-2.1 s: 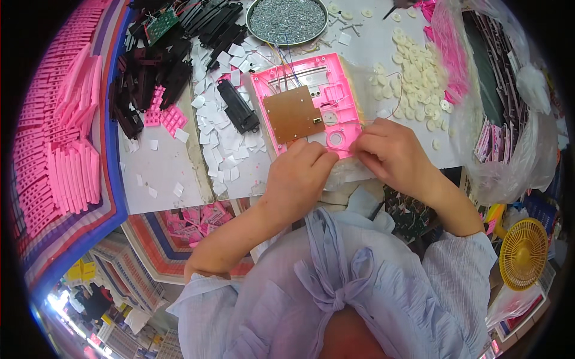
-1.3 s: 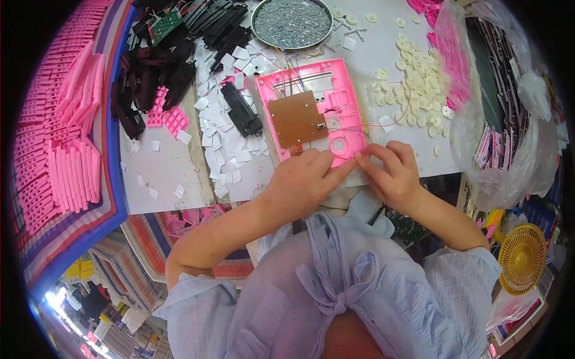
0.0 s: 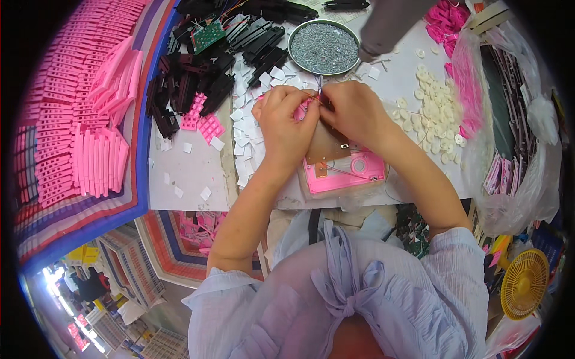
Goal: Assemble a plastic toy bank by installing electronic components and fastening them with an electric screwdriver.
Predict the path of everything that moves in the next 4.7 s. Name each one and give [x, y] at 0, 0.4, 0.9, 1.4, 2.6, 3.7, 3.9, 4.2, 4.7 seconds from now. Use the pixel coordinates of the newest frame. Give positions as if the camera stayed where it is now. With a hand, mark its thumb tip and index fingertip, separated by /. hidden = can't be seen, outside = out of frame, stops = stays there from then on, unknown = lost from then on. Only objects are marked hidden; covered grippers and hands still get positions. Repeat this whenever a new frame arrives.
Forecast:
left hand: [314, 103]/[310, 98] [322, 103]/[319, 99] [327, 105]/[327, 99] [333, 118]/[332, 114] [337, 119]/[333, 112] [337, 114]/[334, 110] [338, 112]/[336, 106] [303, 82]/[293, 77] [317, 111]/[314, 102]
right hand: [322, 104]/[331, 99] [330, 139]/[329, 129] [356, 109]/[357, 102] [358, 150]/[360, 147] [356, 129]/[358, 121] [363, 140]/[348, 127] [354, 139]/[346, 124] [356, 141]/[348, 122] [336, 117]/[334, 107]

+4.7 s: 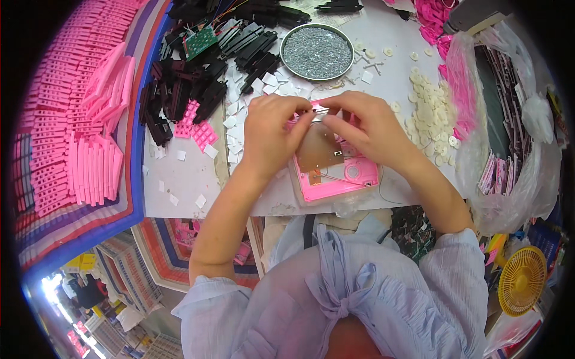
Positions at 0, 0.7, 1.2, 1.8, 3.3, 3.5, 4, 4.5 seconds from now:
gray electric screwdriver: [472, 13] [472, 13] [472, 13] [472, 13] [472, 13] [472, 13] [472, 13] [423, 15]
black plastic roller housing: hidden [345, 1] [338, 5] [325, 147] [316, 148] [315, 147] [311, 149] [323, 138]
left hand: [310, 116]/[307, 108] [319, 131]/[318, 126] [312, 132]/[312, 129] [305, 126]/[305, 122] [309, 141]/[306, 137] [311, 138]/[306, 134] [309, 138]/[302, 138] [318, 56]/[310, 53]
right hand: [330, 122]/[327, 112] [340, 134]/[329, 112] [354, 14]/[351, 5] [347, 157]/[336, 118] [346, 152]/[332, 139] [344, 156]/[333, 140] [354, 152]/[340, 122] [403, 2]/outside

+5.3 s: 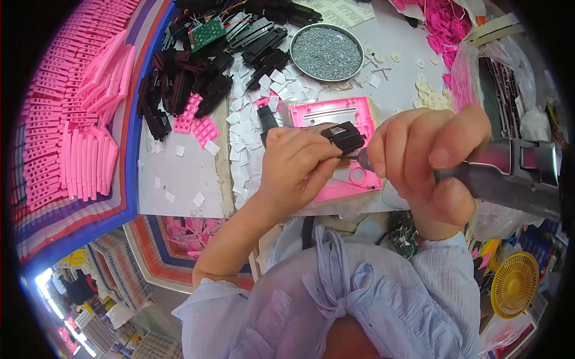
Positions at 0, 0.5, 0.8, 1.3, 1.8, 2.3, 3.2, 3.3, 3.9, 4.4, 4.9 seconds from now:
gray electric screwdriver: [494, 175] [463, 150] [458, 156] [451, 168] [461, 16] [464, 25] [470, 48] [455, 36] [514, 94] [525, 162] [446, 57]
black plastic roller housing: [337, 141] [326, 150] [324, 152] [318, 154] [327, 143] [330, 113] [331, 107] stops
left hand: [333, 162]/[334, 155] [322, 169]/[313, 141] [321, 169]/[316, 144] [323, 169]/[316, 144] [317, 163]/[318, 134] [322, 154]/[313, 114] [316, 68]/[312, 63] [317, 65]/[315, 63] [357, 127]/[352, 120] [357, 167]/[358, 160] [333, 124]/[329, 106]
right hand: [449, 210]/[443, 149] [364, 156]/[373, 123] [348, 154]/[359, 126] [329, 163]/[345, 145] [353, 159]/[338, 102] [345, 88]/[354, 88] [420, 68]/[417, 17] [405, 45]/[385, 2] [452, 97]/[447, 72] [441, 187]/[448, 143] [369, 65]/[375, 54]

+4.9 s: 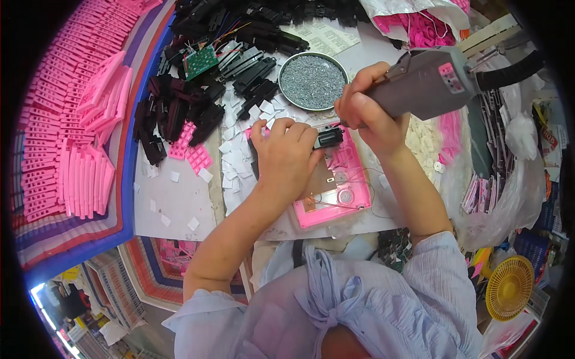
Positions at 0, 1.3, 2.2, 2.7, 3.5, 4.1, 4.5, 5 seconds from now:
gray electric screwdriver: [422, 87] [427, 39] stops
round dark pink knob: hidden [413, 58] [336, 177] [334, 178] [340, 179] stops
pink toy bank panel with keypad holes: [102, 79] [102, 79] [102, 79] [85, 98] [333, 168] [311, 197] [293, 185] [340, 159]
left hand: [320, 152]/[316, 135] [172, 266]/[163, 240] [315, 225]/[328, 195] [123, 78]/[91, 81] [304, 228]/[285, 183] [272, 191]/[234, 135] [258, 189]/[256, 164] [287, 156]/[304, 146]
right hand: [351, 98]/[357, 87] [411, 59]/[415, 52] [341, 166]/[345, 160] [345, 177]/[346, 161] [365, 175]/[350, 142] [489, 147]/[489, 148] [492, 145]/[493, 144] [472, 125]/[465, 124]

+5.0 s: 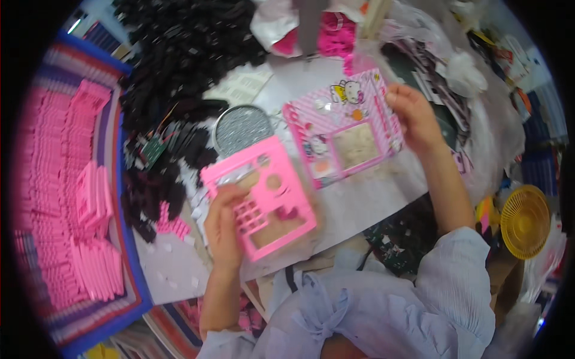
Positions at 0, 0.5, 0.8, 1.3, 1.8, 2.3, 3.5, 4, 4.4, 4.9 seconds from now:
pink toy bank panel with keypad holes: [261, 197] [229, 203] [232, 189] [248, 187] [249, 197] [254, 204] [239, 194] [274, 208] stops
Hello Kitty printed face card: [345, 127] [255, 196] [242, 208] [245, 214] [242, 214] [252, 224] [239, 209] hidden hidden hidden
left hand: [227, 209]/[243, 194] [219, 215]/[214, 203] [213, 220]/[205, 196] [232, 215]/[189, 194] [247, 216]/[189, 188] [259, 221]/[205, 195] [200, 215]/[216, 207] [256, 248]/[259, 236] [264, 242]/[263, 233] [279, 238]/[279, 216]
right hand: [389, 98]/[383, 100] [294, 231]/[283, 222] [298, 219]/[290, 194] [268, 208]/[256, 173] [267, 222]/[250, 182] [279, 251]/[249, 199] [290, 231]/[270, 201] [312, 195]/[288, 177] [305, 206]/[286, 176] [301, 203]/[283, 178]

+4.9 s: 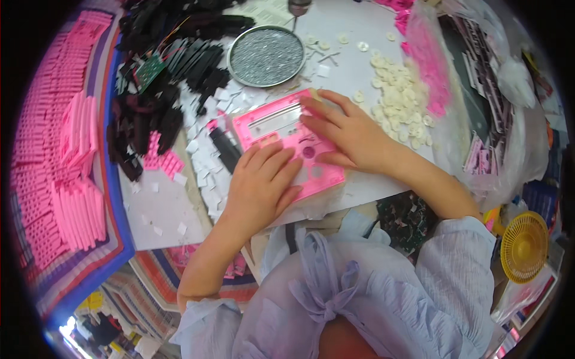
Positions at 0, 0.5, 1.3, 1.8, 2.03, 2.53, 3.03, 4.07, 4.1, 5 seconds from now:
gray electric screwdriver: [299, 6] [299, 6] [299, 6] [299, 6] [326, 7] [402, 22] [458, 144] [391, 128] [386, 110] [435, 16]
left hand: [290, 188]/[297, 162] [291, 185]/[300, 160] [293, 185]/[300, 160] [263, 69]/[258, 63] [264, 66]/[257, 69] [265, 76]/[265, 68] [316, 178]/[313, 174] [307, 173]/[307, 167] [306, 173]/[306, 167] [176, 172]/[164, 168]
right hand: [323, 151]/[309, 118] [377, 81]/[380, 79] [317, 148]/[319, 140] [312, 142]/[319, 131] outside [345, 24]/outside [361, 192]/[359, 128] [307, 157]/[312, 137] [308, 148]/[310, 125] [412, 35]/[426, 6]

